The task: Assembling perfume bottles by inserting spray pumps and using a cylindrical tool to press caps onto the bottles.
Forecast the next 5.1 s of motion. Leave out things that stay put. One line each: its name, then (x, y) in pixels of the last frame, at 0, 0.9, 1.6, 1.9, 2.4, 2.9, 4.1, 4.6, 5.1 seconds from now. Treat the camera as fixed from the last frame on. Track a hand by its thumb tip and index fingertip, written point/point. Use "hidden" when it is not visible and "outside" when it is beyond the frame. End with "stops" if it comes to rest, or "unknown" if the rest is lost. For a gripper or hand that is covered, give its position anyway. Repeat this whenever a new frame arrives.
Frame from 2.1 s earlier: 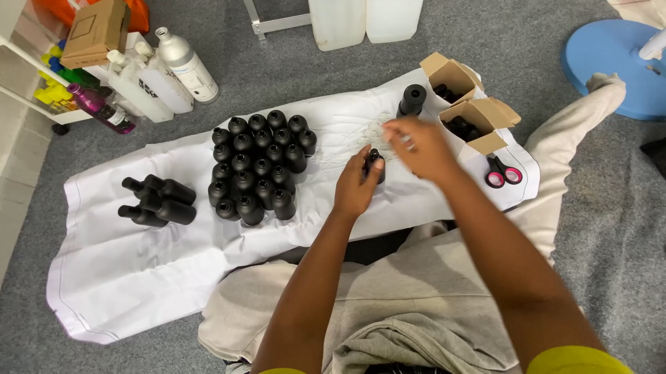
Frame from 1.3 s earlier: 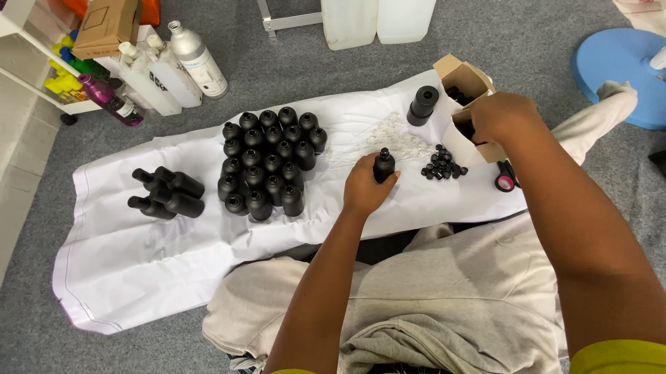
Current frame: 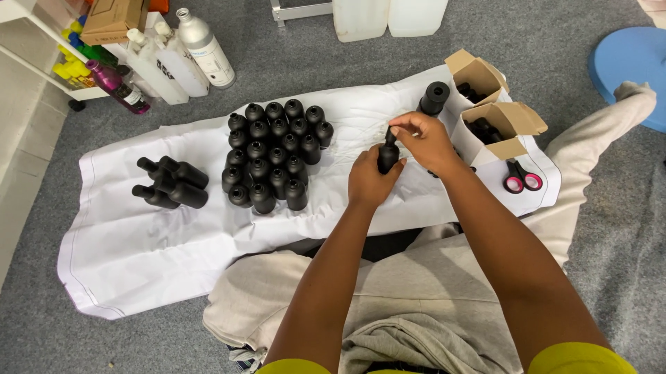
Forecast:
black perfume bottle: (387, 157) (383, 155) (388, 145) (394, 144) (394, 148) (391, 149) (390, 151) (392, 150) (383, 143)
black bottle cap: (391, 134) (386, 141) (393, 131) (398, 131) hidden hidden hidden hidden (395, 117)
left hand: (402, 162)/(383, 149) (398, 159)/(380, 139) (378, 130)/(374, 125) (401, 127)/(389, 133) (397, 117)/(392, 130) (405, 116)/(390, 129) (408, 118)/(388, 134) (407, 116)/(387, 132) (402, 145)/(385, 133)
right hand: (395, 130)/(391, 124) (385, 134)/(387, 139) (399, 121)/(383, 125) (403, 121)/(382, 125) (393, 120)/(378, 134) (391, 121)/(376, 130) (393, 125)/(373, 133) (394, 122)/(376, 132) (404, 116)/(396, 106)

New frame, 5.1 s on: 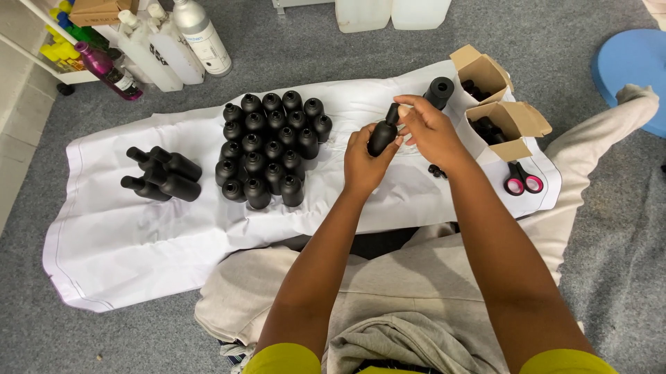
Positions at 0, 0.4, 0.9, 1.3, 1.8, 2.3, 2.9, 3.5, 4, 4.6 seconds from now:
black perfume bottle: (381, 138) (384, 146) (388, 150) (384, 152) (384, 150) (384, 150) (383, 153) (382, 151) (386, 152) (389, 154)
black bottle cap: (393, 112) (398, 125) (402, 130) (435, 102) (404, 126) (406, 129) (401, 132) (398, 130) (406, 133) hidden
left hand: (400, 141)/(383, 128) (403, 149)/(390, 128) (406, 155)/(395, 135) (403, 156)/(394, 142) (403, 154)/(391, 140) (403, 157)/(392, 142) (401, 159)/(392, 145) (400, 158)/(392, 146) (401, 163)/(393, 147) (404, 163)/(395, 148)
right hand: (403, 111)/(395, 101) (407, 129)/(401, 118) (392, 119)/(406, 136) (412, 95)/(424, 109) (404, 133)/(402, 116) (402, 135)/(399, 133) (388, 119)/(409, 144) (393, 128)/(401, 137) (392, 126)/(420, 149) (401, 124)/(413, 150)

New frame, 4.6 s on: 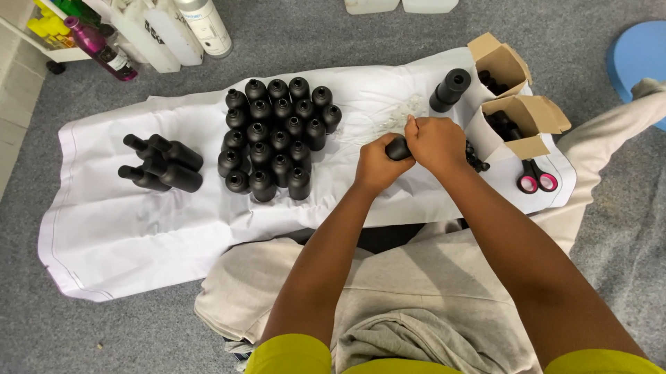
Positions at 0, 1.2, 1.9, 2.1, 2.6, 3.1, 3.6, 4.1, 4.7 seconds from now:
black perfume bottle: (398, 149) (390, 144) (397, 148) (392, 147) (393, 151) (401, 150) (396, 148) (397, 144) (389, 136)
left hand: (413, 159)/(403, 143) (407, 155)/(400, 146) (411, 157)/(401, 142) (410, 156)/(401, 143) (410, 161)/(404, 154) (411, 159)/(401, 138) (412, 159)/(404, 146) (406, 150)/(394, 131) (371, 119)/(387, 141)
right hand: (411, 118)/(422, 145) (411, 118)/(418, 138) (413, 123)/(422, 147) (410, 112)/(427, 140) (389, 129)/(413, 136) (416, 121)/(422, 150) (403, 125)/(423, 141) (412, 123)/(414, 144) (419, 112)/(423, 142)

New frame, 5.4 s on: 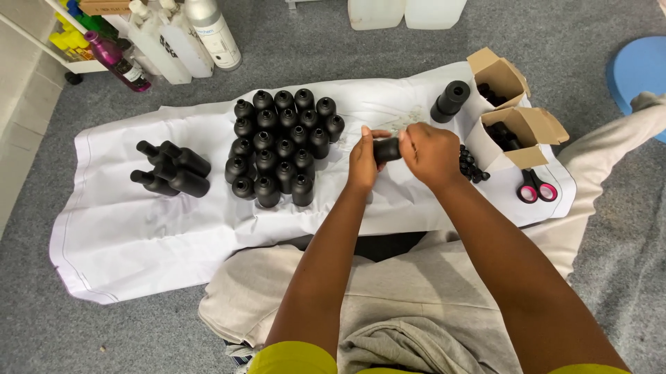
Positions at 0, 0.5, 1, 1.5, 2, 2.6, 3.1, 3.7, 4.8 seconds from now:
black bottle cap: hidden hidden (413, 142) (410, 144) (408, 145) (408, 154) (411, 144) (410, 150) (435, 136)
right hand: (405, 131)/(413, 143) (414, 121)/(413, 151) (418, 122)/(418, 158) (409, 134)/(423, 163) (397, 145)/(416, 142) (394, 144)/(414, 148) (400, 143)/(413, 162) (410, 143)/(410, 157) (427, 147)/(424, 129)

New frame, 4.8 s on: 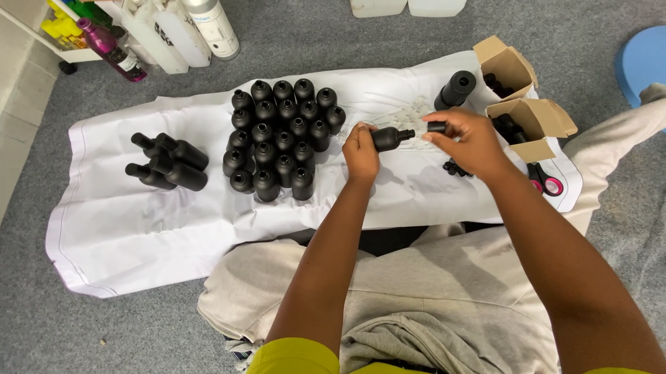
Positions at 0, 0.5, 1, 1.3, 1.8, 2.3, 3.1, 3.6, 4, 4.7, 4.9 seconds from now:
black perfume bottle: (384, 139) (384, 138) (378, 136) (379, 135) (385, 141) (385, 141) (395, 141) (408, 149) (385, 149) (235, 137) (197, 147)
black bottle cap: (436, 127) (412, 134) (403, 130) (404, 126) (408, 138) (410, 137) (420, 125) (428, 117) (387, 116) (239, 99) (203, 108)
left hand: (362, 125)/(378, 130) (362, 124)/(379, 130) (360, 125)/(375, 130) (359, 125)/(373, 130) (366, 126)/(381, 132) (367, 126)/(382, 133) (374, 126)/(384, 140) (418, 155)/(398, 140) (394, 152)/(377, 127) (255, 143)/(239, 94) (224, 148)/(203, 99)
right hand: (428, 138)/(425, 120) (412, 141)/(406, 127) (398, 136)/(399, 128) (394, 128)/(404, 133) (409, 144)/(416, 128) (408, 144)/(416, 142) (411, 125)/(415, 146) (422, 112)/(436, 142) (411, 123)/(403, 141) (271, 143)/(259, 118) (246, 156)/(226, 128)

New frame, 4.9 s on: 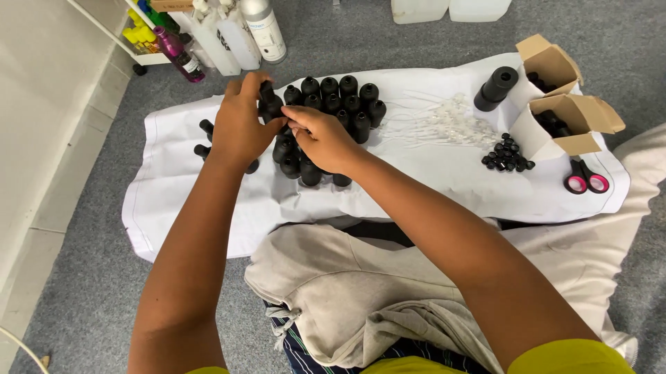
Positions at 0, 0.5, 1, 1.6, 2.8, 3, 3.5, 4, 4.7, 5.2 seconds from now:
black perfume bottle: (272, 109) (250, 129) (231, 172) (228, 171) (236, 174) stops
black bottle cap: (266, 88) (241, 115) (220, 161) hidden hidden hidden (220, 160) stops
black perfume bottle: (376, 112) (376, 112) (376, 112) (376, 112) (376, 112) (376, 112) (378, 111) (385, 105) (448, 120) (438, 151)
left hand: (281, 126)/(268, 80) (256, 138)/(242, 113) (236, 174)/(218, 159) (234, 181)/(215, 157) (230, 139)/(201, 107) (302, 119)/(279, 79) (366, 109)/(370, 81) (367, 111)/(371, 86) (457, 142)/(453, 109) (453, 164)/(444, 137)
right hand: (299, 134)/(283, 108) (277, 140)/(260, 122) (259, 184)/(238, 172) (255, 198)/(239, 179) (283, 161)/(260, 142) (338, 106)/(327, 82) (378, 116)/(377, 85) (388, 110)/(391, 87) (454, 124)/(455, 102) (453, 143)/(449, 130)

